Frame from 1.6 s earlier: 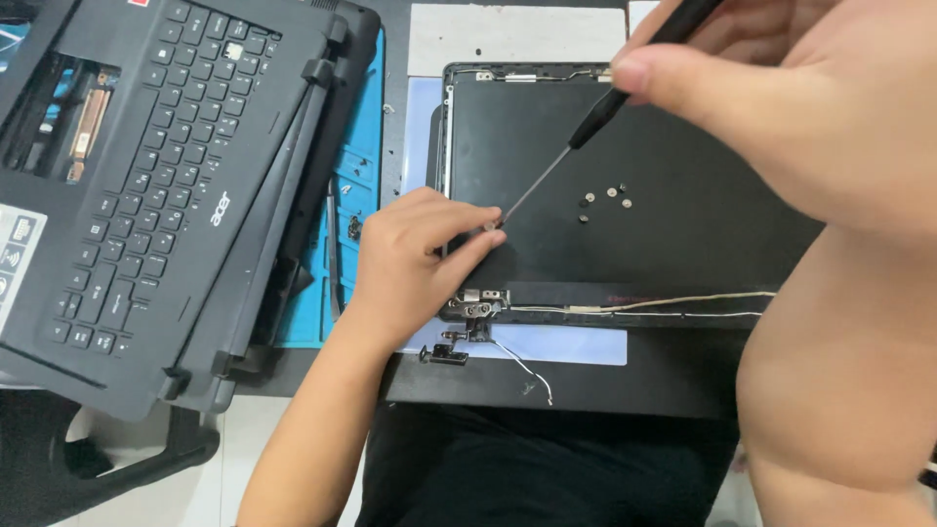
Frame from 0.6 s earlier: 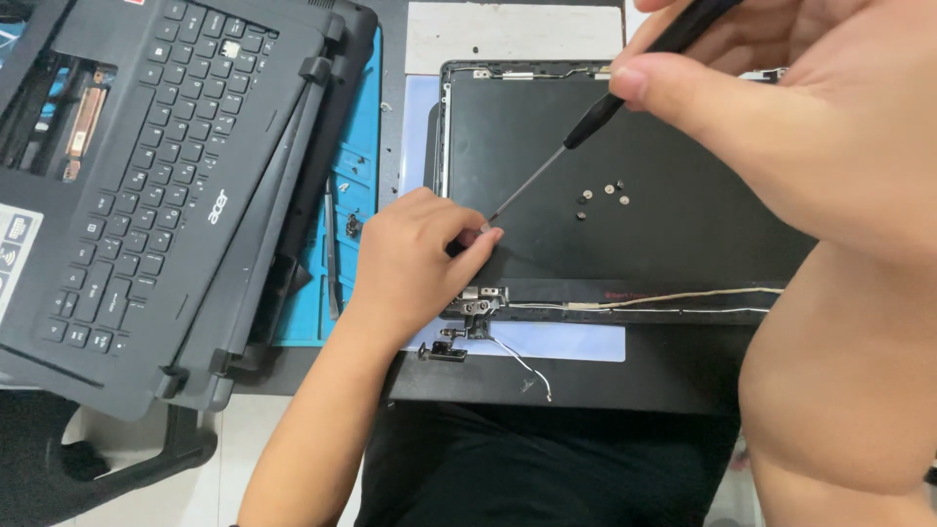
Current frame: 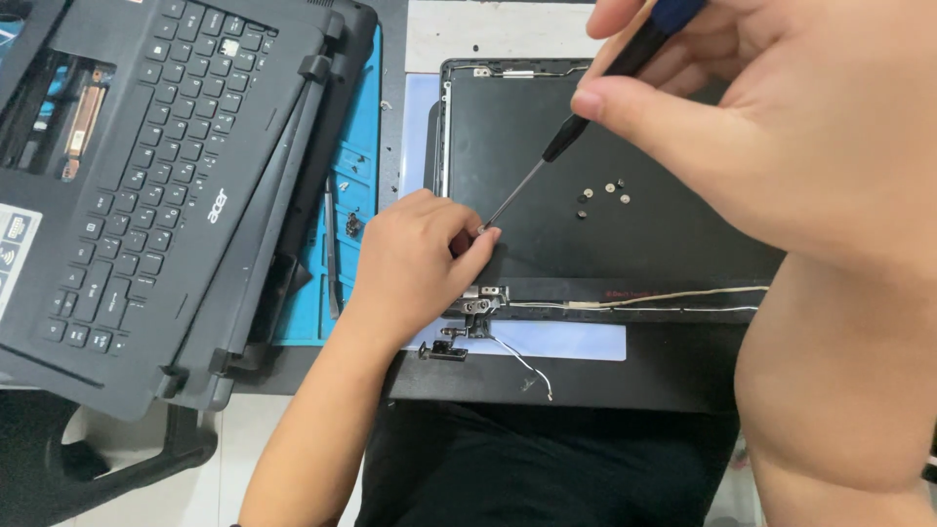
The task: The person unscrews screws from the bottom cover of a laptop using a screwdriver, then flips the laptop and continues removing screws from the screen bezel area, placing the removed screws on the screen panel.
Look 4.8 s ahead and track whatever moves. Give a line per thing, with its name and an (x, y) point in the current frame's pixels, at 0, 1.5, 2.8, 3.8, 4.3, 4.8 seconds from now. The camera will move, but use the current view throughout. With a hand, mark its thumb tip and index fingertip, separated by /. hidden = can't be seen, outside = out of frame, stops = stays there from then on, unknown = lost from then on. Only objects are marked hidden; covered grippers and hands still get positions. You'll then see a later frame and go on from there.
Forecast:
black screwdriver with blue cap: (565, 136) (622, 92) (645, 134) (623, 139) (622, 144) (619, 147)
small laptop screw: (483, 228) (502, 212) (463, 187) (443, 162) (445, 164) (435, 166)
left hand: (494, 234)/(470, 241) (496, 234)/(504, 196) (446, 195)/(458, 176) (418, 167)/(415, 155) (426, 179)/(419, 166) (427, 186)/(416, 174)
right hand: (602, 89)/(621, 45) (698, 16)/(681, 21) (717, 103)/(785, 68) (688, 124)/(750, 115) (683, 132)/(746, 117) (682, 139)/(738, 123)

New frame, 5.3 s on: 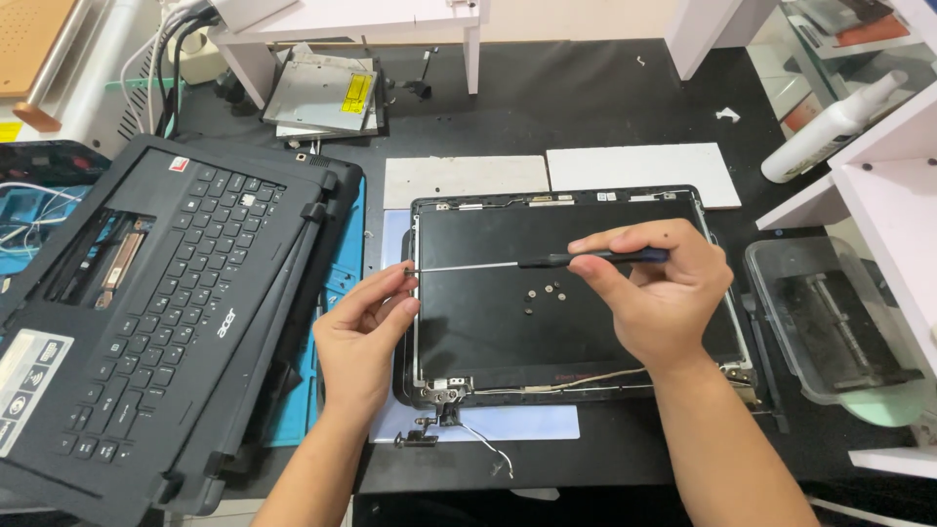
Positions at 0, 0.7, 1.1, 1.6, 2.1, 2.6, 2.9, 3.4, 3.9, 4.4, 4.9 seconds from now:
black screwdriver with blue cap: (542, 262) (585, 261) (526, 319) (491, 332) (486, 347) (478, 370) (483, 373) (482, 380) (500, 363) (457, 397) (458, 385)
small laptop screw: (413, 271) (465, 313) (457, 374) (460, 389) (462, 392) (457, 401) (457, 403) (459, 403) (465, 401) (456, 402) (454, 404)
left hand: (411, 306)/(400, 273) (403, 301)/(401, 275) (454, 452)/(440, 405) (477, 445)/(455, 400) (458, 434)/(459, 393) (460, 442)/(460, 399) (463, 441)/(460, 400) (460, 441)/(459, 401) (452, 446)/(460, 390) (455, 444)/(461, 398) (447, 450)/(452, 411)
right hand: (575, 256)/(615, 247) (619, 231)/(670, 196) (540, 286)/(565, 231) (493, 304)/(501, 245) (487, 323)/(490, 271) (492, 372)/(472, 325) (490, 377)/(467, 322) (482, 387)/(464, 349) (468, 367)/(470, 309) (463, 397)/(436, 354) (454, 401)/(408, 332)

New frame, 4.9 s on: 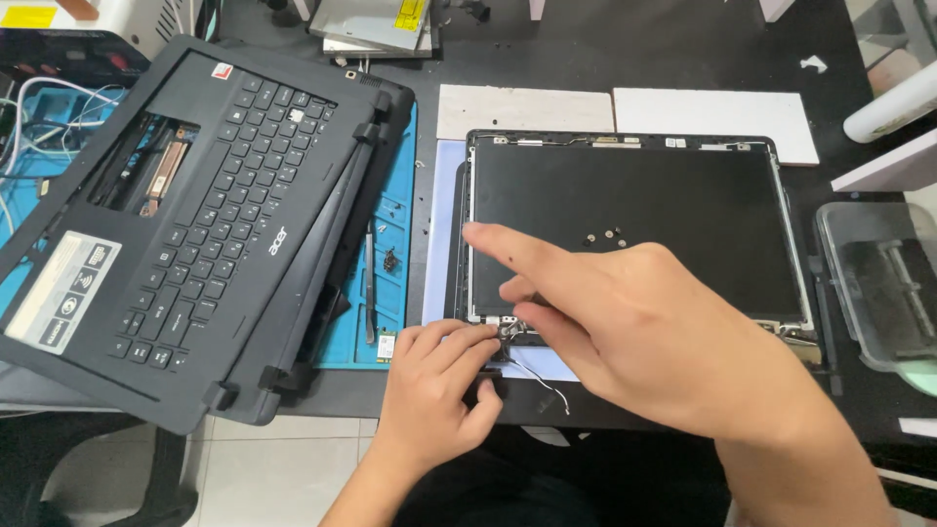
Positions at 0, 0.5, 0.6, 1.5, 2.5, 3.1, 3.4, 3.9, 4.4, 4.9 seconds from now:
black screwdriver with blue cap: (530, 305) (545, 302) (546, 293) (721, 210) (703, 224) (706, 209) (706, 210) (706, 220) (697, 214) (694, 217)
small laptop screw: hidden hidden hidden (588, 244) (562, 282) (543, 268) (533, 261) hidden hidden hidden
small silver screw: (590, 237) (590, 237) (590, 237) (590, 237) (590, 237) (593, 235) (592, 236) (564, 270) (553, 258) (545, 251)
left hand: (485, 382)/(493, 344) (456, 374)/(462, 344) (453, 368)/(459, 340) (452, 355)/(454, 331) (559, 294)/(558, 283) (544, 269)/(534, 263) (539, 271)/(530, 258) (557, 275)/(570, 238) (561, 267)/(549, 257) (553, 260)/(535, 258)
right hand: (521, 322)/(483, 244) (538, 313)/(507, 223) (531, 306)/(508, 206) (768, 175)/(832, 116) (752, 187)/(777, 134) (760, 176)/(811, 133) (751, 184)/(805, 134) (756, 181)/(780, 139) (747, 179)/(775, 135) (749, 179)/(795, 141)

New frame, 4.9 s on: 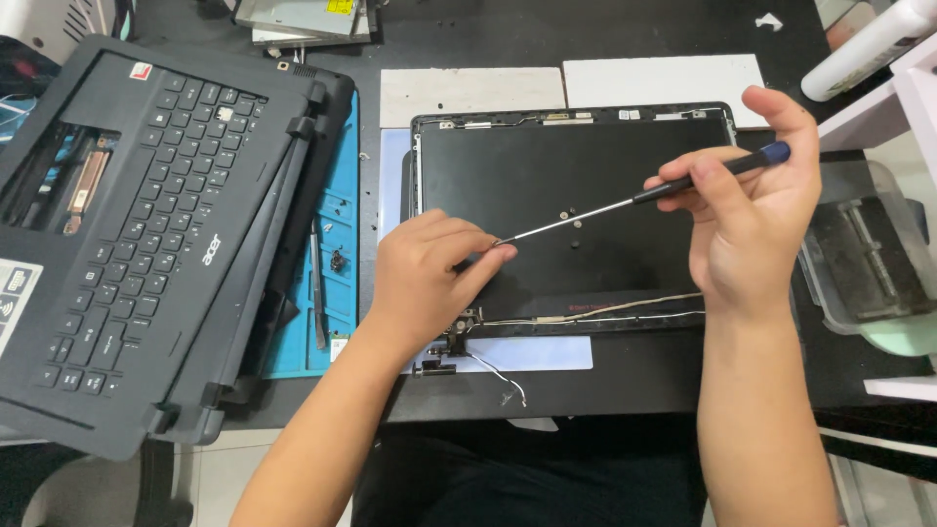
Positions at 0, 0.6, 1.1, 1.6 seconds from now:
left hand: (508, 250)/(489, 250) (502, 251)/(502, 230) (498, 252)/(495, 242) (500, 255)/(491, 252)

